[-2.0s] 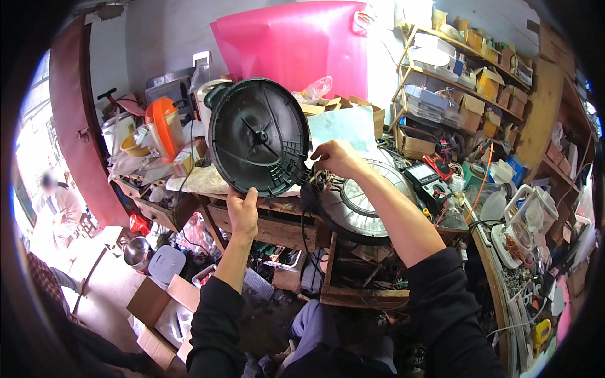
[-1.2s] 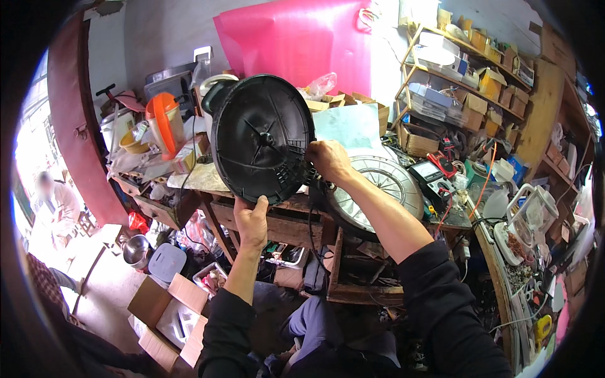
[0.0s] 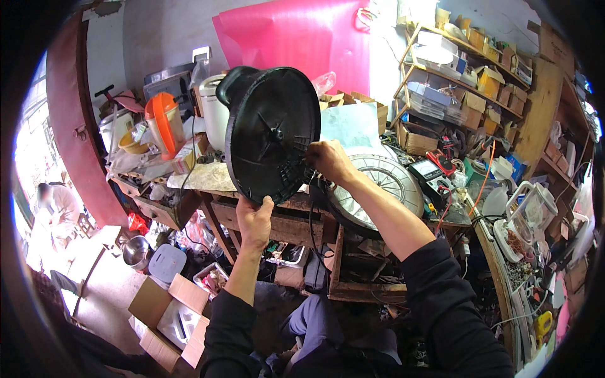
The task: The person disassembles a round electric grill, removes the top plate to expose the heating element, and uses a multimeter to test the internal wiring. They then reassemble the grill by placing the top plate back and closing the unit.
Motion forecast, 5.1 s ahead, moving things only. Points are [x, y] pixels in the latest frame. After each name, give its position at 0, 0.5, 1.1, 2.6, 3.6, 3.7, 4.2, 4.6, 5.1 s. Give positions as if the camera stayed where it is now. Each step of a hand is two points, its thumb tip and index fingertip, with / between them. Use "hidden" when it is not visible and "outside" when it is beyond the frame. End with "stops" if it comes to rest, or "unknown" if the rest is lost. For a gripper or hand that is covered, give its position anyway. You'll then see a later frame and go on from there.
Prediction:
black round grill lid: [272, 135] [277, 140] [283, 141] [309, 122] [310, 123] [312, 123] [315, 124] [320, 126] [357, 144]
left hand: [269, 197]/[263, 182] [270, 204]/[265, 188] [272, 201]/[270, 188] [281, 178]/[280, 169] [283, 180]/[283, 171] [285, 180]/[284, 170] [289, 181]/[289, 171] [290, 188]/[288, 171] [311, 191]/[311, 162]
right hand: [313, 157]/[308, 156] [311, 157]/[307, 155] [321, 163]/[322, 155] [420, 193]/[423, 190] [320, 153]/[320, 150] [319, 153]/[321, 149] [318, 152]/[320, 149] [320, 155]/[318, 150] [326, 152]/[326, 143]

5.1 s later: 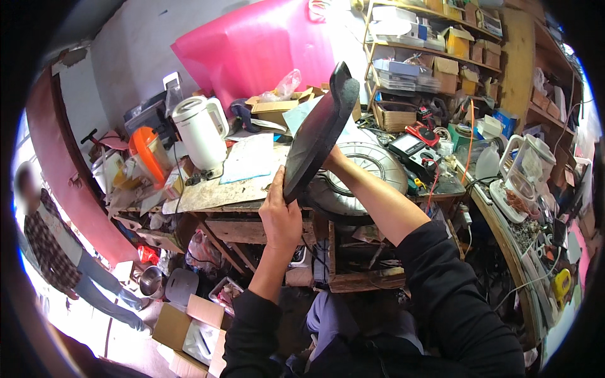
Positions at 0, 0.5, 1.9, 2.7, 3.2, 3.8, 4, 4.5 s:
black round grill lid: [320, 137] [334, 142] [356, 172] [355, 175] [355, 173] [352, 167] [354, 168] [354, 173]
left hand: [286, 193]/[278, 165] [301, 194]/[294, 163] [327, 200]/[331, 178] [324, 219]/[335, 183] [336, 223]/[342, 188] [342, 220]/[333, 183] [344, 220]/[337, 184] [343, 221]/[339, 186]
right hand: [299, 150]/[298, 142] [319, 147]/[311, 147] [408, 157]/[404, 165] [406, 164]/[403, 166] [413, 166]/[412, 168] [402, 147]/[401, 151] [400, 158]/[400, 161] [404, 159]/[402, 161]

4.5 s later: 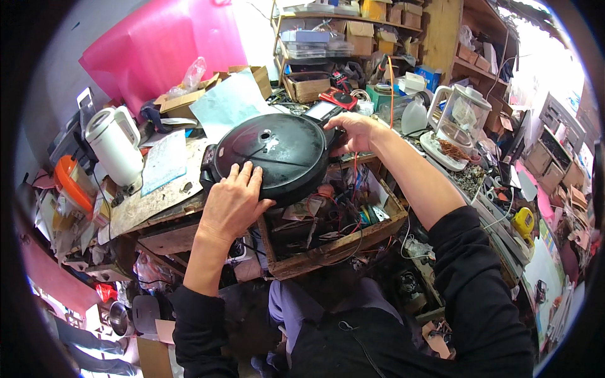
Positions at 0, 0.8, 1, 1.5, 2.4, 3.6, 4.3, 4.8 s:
black round grill lid: [270, 150] [271, 148] [271, 148] [270, 149] [210, 100] [165, 117] [161, 120] [151, 163]
round electric grill base: [280, 192] [280, 192] [280, 192] [280, 192] [280, 192] [280, 192] [274, 163] [271, 165]
left hand: [269, 204]/[256, 168] [262, 195]/[252, 164] [259, 192]/[251, 160] [261, 195]/[251, 164] [204, 144]/[187, 132] [154, 134]/[147, 152] [155, 155]/[149, 159] [131, 185]/[138, 191]
right hand: [323, 126]/[322, 129] [323, 121]/[325, 127] [323, 117]/[322, 124] [323, 125]/[323, 128] [235, 49]/[236, 55] [315, 211]/[310, 211] [312, 184]/[302, 187] [312, 186]/[303, 189]

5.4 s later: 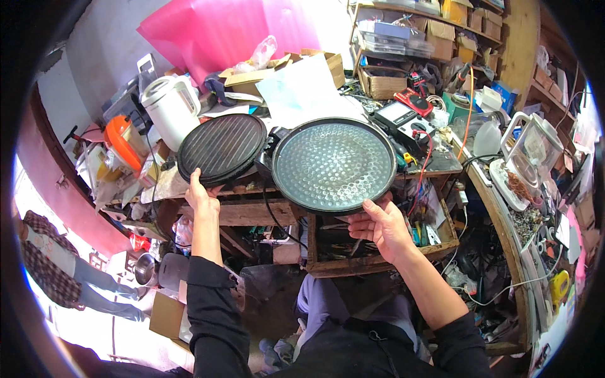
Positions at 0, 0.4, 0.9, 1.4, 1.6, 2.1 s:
black round grill lid: [222, 148] [226, 153] [226, 151] [211, 158] [212, 161] [205, 167]
round electric grill base: [333, 166] [333, 166] [334, 167] [317, 200] [317, 199] [307, 210]
left hand: [198, 166]/[202, 168] [199, 171]/[203, 174] [199, 172]/[203, 174] [181, 181]/[186, 178] [183, 183]/[189, 180] [178, 193]/[187, 189]
right hand: [366, 201]/[363, 202] [375, 217]/[374, 207] [371, 198]/[362, 193] [339, 254]/[345, 231] [342, 254]/[347, 229] [322, 272]/[335, 241]

